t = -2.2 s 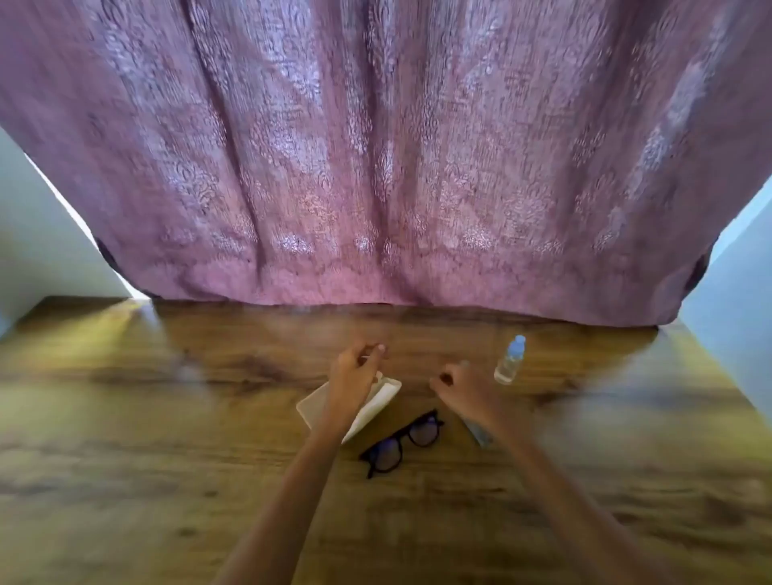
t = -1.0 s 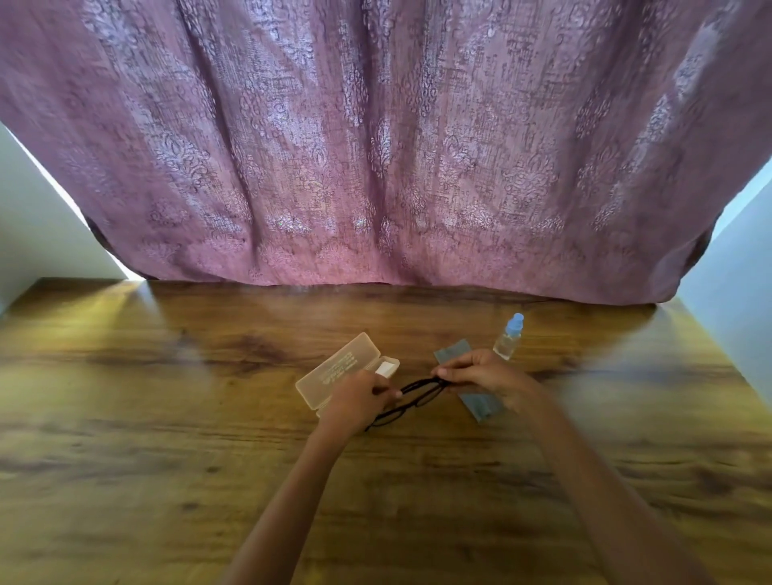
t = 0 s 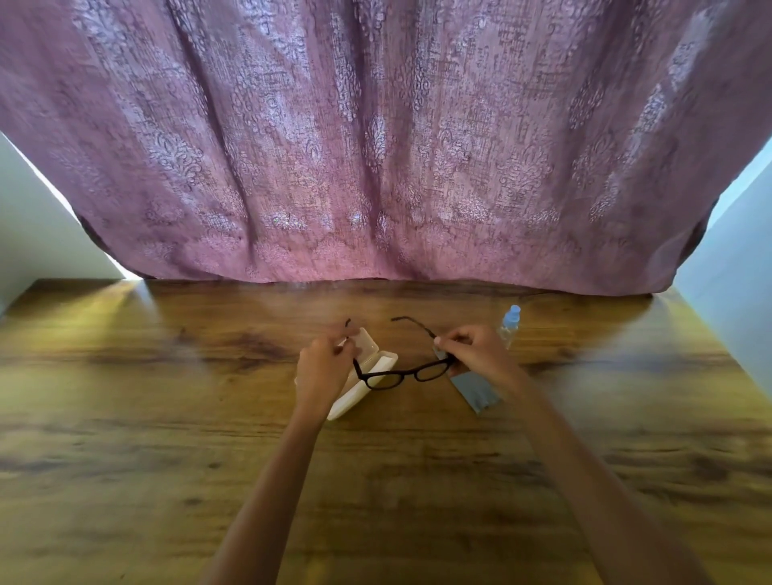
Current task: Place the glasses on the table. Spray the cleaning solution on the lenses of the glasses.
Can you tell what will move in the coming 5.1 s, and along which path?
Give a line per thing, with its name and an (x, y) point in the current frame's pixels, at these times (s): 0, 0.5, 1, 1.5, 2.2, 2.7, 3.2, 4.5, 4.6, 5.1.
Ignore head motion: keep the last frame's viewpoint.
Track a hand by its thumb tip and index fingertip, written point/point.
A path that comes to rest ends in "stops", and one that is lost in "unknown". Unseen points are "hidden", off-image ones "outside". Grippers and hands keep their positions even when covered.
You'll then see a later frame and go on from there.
black-framed glasses: (408, 374) (422, 334) (428, 299) (428, 290) (425, 292) (429, 299) (428, 300) (424, 302) stops
small clear spray bottle with blue top: (508, 328) (508, 328) (509, 328) (509, 328) (465, 320) (429, 326) (423, 327) (490, 302) (509, 302) (533, 348)
left hand: (350, 340)/(357, 326) (369, 342)/(380, 321) (373, 310)/(377, 300) (374, 308)/(378, 294) (372, 312)/(379, 298) (374, 317)/(380, 301) (371, 318)/(380, 300) (364, 322)/(374, 305) stops
right hand: (435, 339)/(436, 346) (454, 309)/(459, 322) (489, 290)/(488, 304) (497, 330)/(516, 309) (465, 318)/(455, 281) (417, 337)/(410, 289) (399, 341)/(403, 290) (462, 313)/(476, 274) (494, 306)/(500, 273) (519, 348)/(532, 345)

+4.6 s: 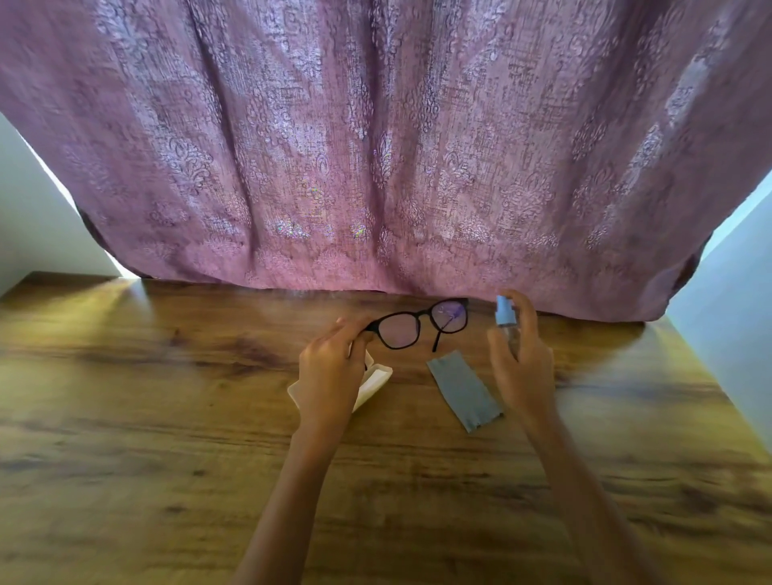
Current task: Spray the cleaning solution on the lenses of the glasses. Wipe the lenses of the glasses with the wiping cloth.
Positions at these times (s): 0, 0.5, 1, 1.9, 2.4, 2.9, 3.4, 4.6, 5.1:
black-framed glasses: (423, 320) (422, 321) (421, 321) (433, 326) (443, 328) (429, 325) (422, 315) (425, 290) (420, 288)
small clear spray bottle with blue top: (508, 324) (528, 370) (532, 381) stops
grey-green wiping cloth: (464, 391) (464, 391) (464, 391) (439, 357) (427, 362) (417, 359) (420, 342) (417, 320) (392, 307)
left hand: (362, 334)/(373, 320) (357, 338)/(371, 323) (356, 341)/(369, 325) (381, 341)/(388, 334) (387, 341)/(399, 333) (368, 347)/(381, 331) (361, 331)/(374, 314) (367, 304)/(377, 289) (364, 301)/(371, 289)
right hand: (491, 327)/(499, 294) (513, 369)/(526, 367) (507, 403)/(519, 406) (433, 336)/(440, 326) (411, 351)/(415, 329) (413, 359)/(405, 334) (422, 346)/(417, 323) (426, 323)/(413, 299) (407, 323)/(395, 296)

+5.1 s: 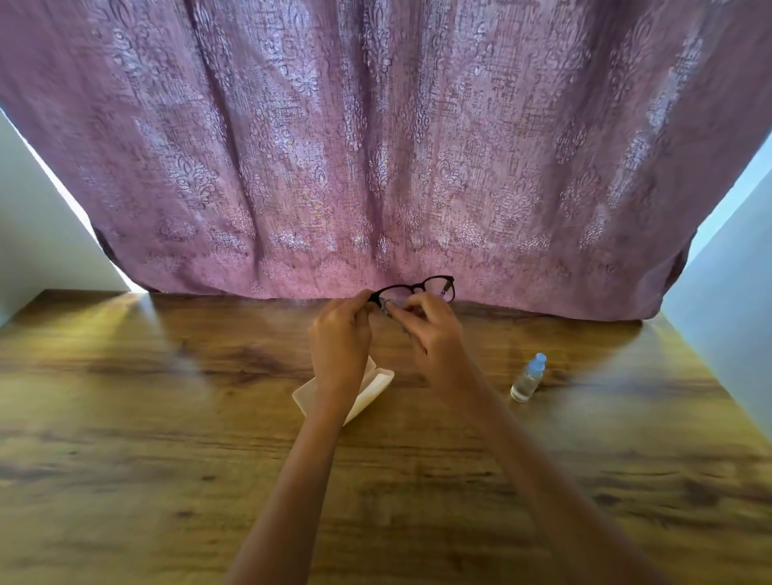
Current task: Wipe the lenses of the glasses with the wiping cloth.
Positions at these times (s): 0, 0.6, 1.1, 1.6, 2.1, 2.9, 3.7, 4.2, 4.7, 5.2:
black-framed glasses: (417, 291) (423, 292) (418, 289) (416, 292) (403, 297) (392, 318) stops
grey-green wiping cloth: (391, 309) (396, 301) (388, 308) (385, 309) (452, 300) (440, 327) (434, 328) (424, 323) (425, 313) (422, 310)
left hand: (364, 305)/(370, 293) (369, 308)/(375, 294) (367, 308)/(373, 298) (364, 310)/(371, 297) (348, 314)/(353, 299) (380, 321)/(391, 309) (392, 313)/(396, 336) stops
right hand: (406, 324)/(393, 298) (405, 319)/(395, 293) (400, 326)/(390, 300) (395, 324)/(385, 299) (462, 284)/(455, 271) (428, 310)/(430, 304) (426, 307)/(432, 306) (430, 327)/(425, 308) (437, 325)/(430, 306) (431, 321)/(425, 301)

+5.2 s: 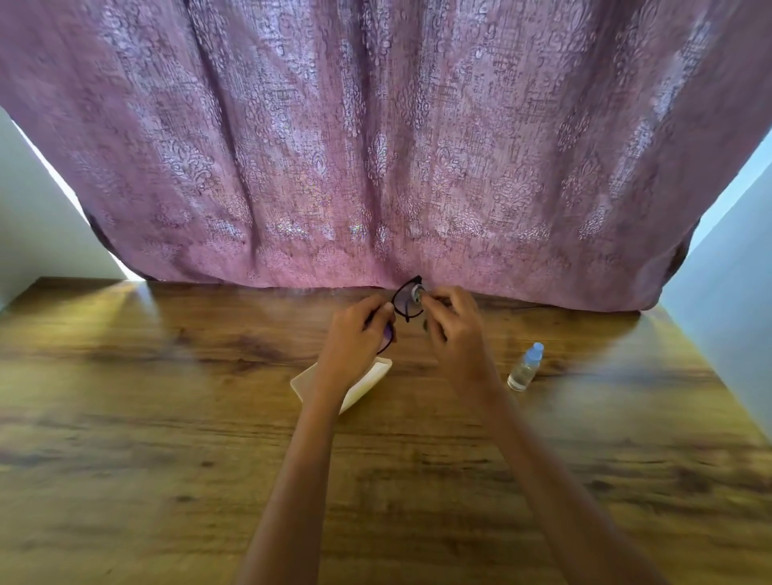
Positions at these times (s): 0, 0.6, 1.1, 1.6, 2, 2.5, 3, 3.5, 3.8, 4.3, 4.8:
grey-green wiping cloth: (420, 299) (416, 313) (421, 296) (424, 298) (420, 299) (419, 295) (408, 308) (407, 314) (413, 315) (407, 314) (401, 312)
right hand: (429, 310)/(423, 290) (423, 323)/(418, 303) (428, 308)/(421, 287) (437, 310)/(430, 290) (430, 317)/(423, 293) (430, 309)/(422, 289) (421, 315)/(409, 295) (417, 325)/(406, 306) (420, 325)/(413, 310) (416, 328)/(407, 308) (414, 321)/(403, 302)

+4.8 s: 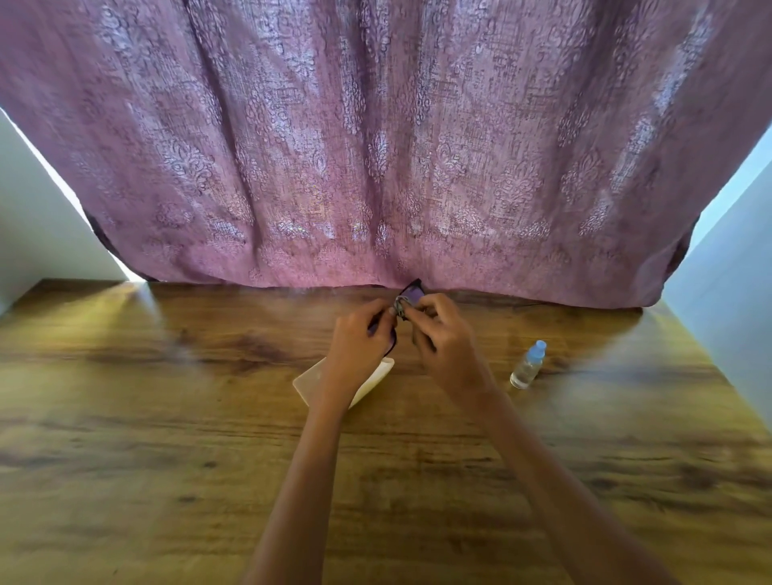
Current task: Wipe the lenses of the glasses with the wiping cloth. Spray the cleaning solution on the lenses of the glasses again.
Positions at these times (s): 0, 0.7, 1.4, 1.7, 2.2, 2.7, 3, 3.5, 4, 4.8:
black-framed glasses: (396, 312) (395, 312) (396, 314) (394, 307) (400, 314) (408, 324) (410, 318) (420, 318) (414, 317) (427, 315)
small clear spray bottle with blue top: (528, 364) (528, 364) (528, 364) (528, 364) (528, 364) (528, 364) (528, 364) (528, 364) (528, 364) (443, 335)
grey-green wiping cloth: (403, 310) (424, 300) (420, 295) (446, 338) (463, 398) stops
left hand: (388, 307)/(389, 325) (386, 308)/(385, 328) (386, 310)/(388, 329) (385, 306)/(392, 322) (391, 310)/(404, 326) (392, 317)/(399, 308) (391, 317)/(393, 302) (389, 315)/(388, 313) (378, 321)/(379, 322) (374, 327)/(379, 327)
right hand: (416, 319)/(404, 300) (435, 314)/(424, 297) (431, 308)/(421, 289) (452, 339)/(442, 328) (439, 346)/(437, 349) (426, 286)/(422, 287) (401, 299)/(400, 297) (426, 320)/(425, 312) (513, 354)/(529, 328) (437, 333)/(436, 301)

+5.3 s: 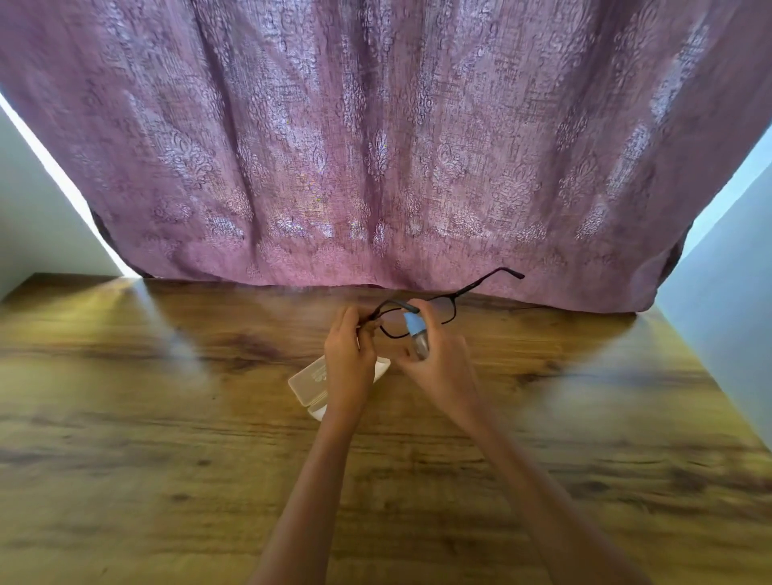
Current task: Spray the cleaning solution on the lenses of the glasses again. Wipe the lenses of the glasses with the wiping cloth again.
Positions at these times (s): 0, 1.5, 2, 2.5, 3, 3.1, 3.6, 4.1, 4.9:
small clear spray bottle with blue top: (417, 334) (408, 330) (480, 331) (493, 354) stops
grey-green wiping cloth: (459, 399) (459, 399) (459, 399) (459, 399) (459, 399) (460, 397) (461, 375) (421, 331) (402, 309)
left hand: (362, 326)/(371, 321) (355, 323)/(361, 322) (346, 326)/(353, 323) (349, 327)/(356, 325) (349, 329)/(358, 325) (351, 330)/(359, 326) (346, 329)/(355, 327) (362, 322)/(378, 307) (366, 315)/(381, 304)
right hand: (393, 345)/(406, 304) (390, 346)/(390, 300) (464, 333)/(482, 299) (479, 356)/(491, 345) (464, 396)/(481, 407) (451, 411)/(477, 407) (450, 373)/(463, 368) (414, 322)/(416, 306) (409, 321)/(408, 299)

